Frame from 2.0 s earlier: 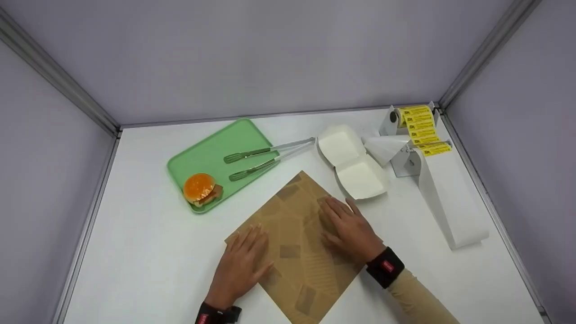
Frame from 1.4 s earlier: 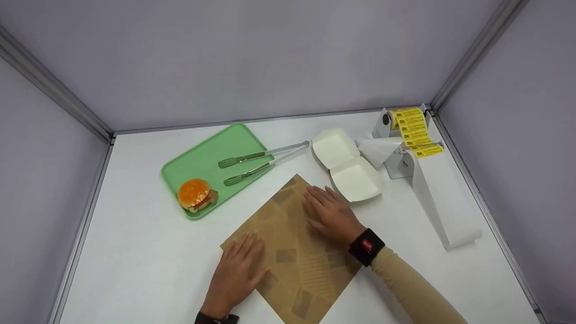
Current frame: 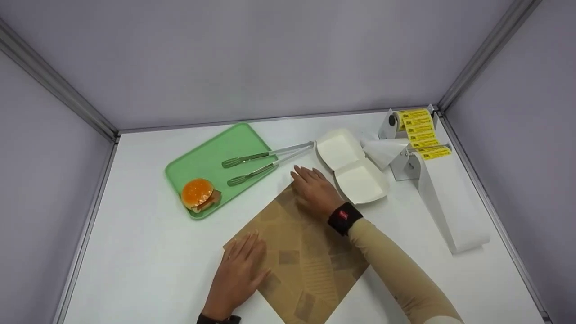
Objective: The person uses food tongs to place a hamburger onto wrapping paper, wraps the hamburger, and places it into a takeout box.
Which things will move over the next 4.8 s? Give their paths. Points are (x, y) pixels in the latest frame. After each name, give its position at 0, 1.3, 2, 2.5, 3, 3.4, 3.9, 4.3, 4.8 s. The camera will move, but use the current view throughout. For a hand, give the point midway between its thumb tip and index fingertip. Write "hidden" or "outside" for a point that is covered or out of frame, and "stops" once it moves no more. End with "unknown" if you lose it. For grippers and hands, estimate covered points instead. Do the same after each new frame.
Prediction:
metal food tongs: (267, 161) (267, 161) (267, 161) (268, 160) (268, 162) (271, 165) (275, 172) (286, 181) (273, 188)
right hand: (295, 182) (292, 162) (286, 154) (286, 152) (286, 162) (285, 166) (293, 174) (306, 183) (294, 187)

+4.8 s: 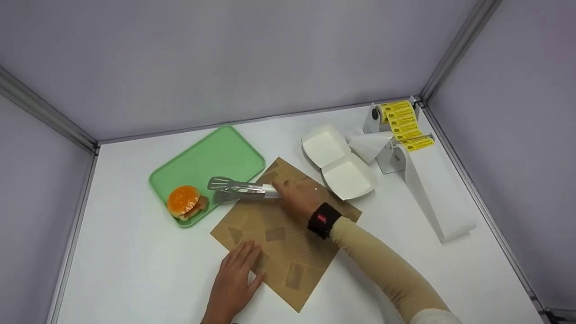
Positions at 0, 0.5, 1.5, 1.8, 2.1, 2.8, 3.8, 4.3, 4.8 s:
metal food tongs: (261, 190) (250, 195) (246, 195) (250, 196) (256, 193) (280, 187) (344, 207) (355, 213) (355, 214)
hamburger: (185, 202) (185, 202) (184, 202) (186, 202) (190, 196) (211, 185) (274, 201) (286, 204) (286, 208)
right hand: (282, 188) (268, 190) (265, 191) (270, 191) (277, 189) (303, 183) (365, 206) (376, 211) (377, 211)

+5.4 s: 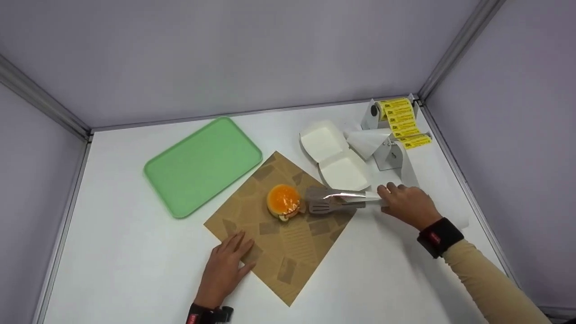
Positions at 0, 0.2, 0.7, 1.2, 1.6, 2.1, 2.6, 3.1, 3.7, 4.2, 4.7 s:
metal food tongs: (363, 199) (366, 195) (352, 192) (334, 186) (319, 184) (301, 182) (279, 175) (260, 169) (245, 167) (239, 164) (240, 161)
right hand: (381, 198) (384, 194) (367, 192) (349, 185) (334, 184) (317, 183) (295, 176) (278, 171) (260, 168) (253, 164) (252, 156)

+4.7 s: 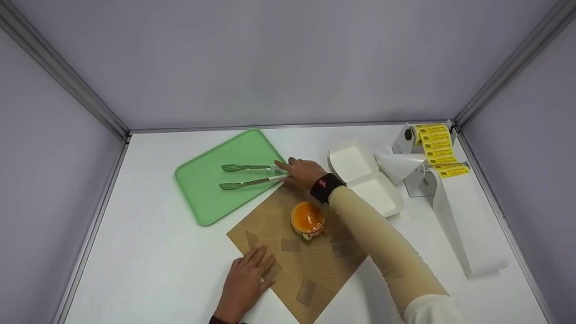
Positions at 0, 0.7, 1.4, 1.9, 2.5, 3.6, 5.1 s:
hamburger: (308, 220) (308, 220) (308, 220) (308, 220) (312, 234) stops
brown wrapping paper: (303, 244) (303, 244) (303, 244) (303, 244) (303, 244) (303, 244) (318, 269)
left hand: (276, 265) (276, 265) (279, 271) (278, 275) (278, 233) (294, 194) (301, 192)
right hand: (279, 170) (287, 167) (311, 180) (320, 222) (319, 239) (317, 244) (319, 252)

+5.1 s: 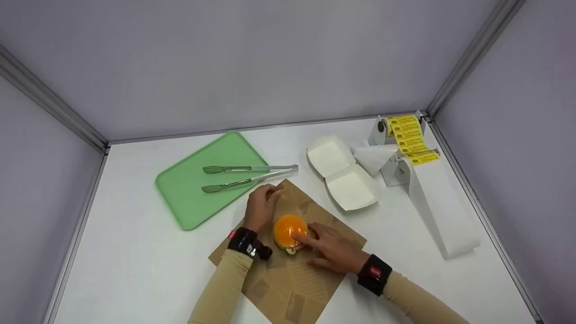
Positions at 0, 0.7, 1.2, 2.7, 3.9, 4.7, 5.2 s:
left hand: (281, 190) (286, 197) (290, 211) (294, 228) stops
right hand: (301, 246) (301, 241) (301, 240) (304, 241) (322, 283) (316, 282) (313, 281)

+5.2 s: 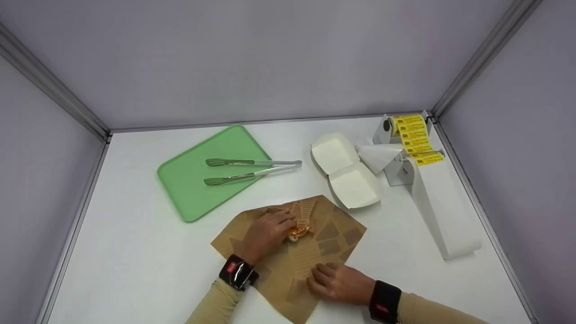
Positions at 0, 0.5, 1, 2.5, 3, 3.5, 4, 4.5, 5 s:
brown wrapping paper: (293, 250) (294, 249) (293, 247) (294, 237) (296, 229) (296, 230) (294, 229) (291, 231) (289, 229)
left hand: (294, 223) (295, 227) (294, 227) (292, 222) (293, 235) (287, 226) (289, 219) (288, 217) (289, 211)
right hand: (314, 278) (319, 281) (316, 273) (315, 227) (313, 213) (312, 209) (305, 239) (295, 232) (294, 230)

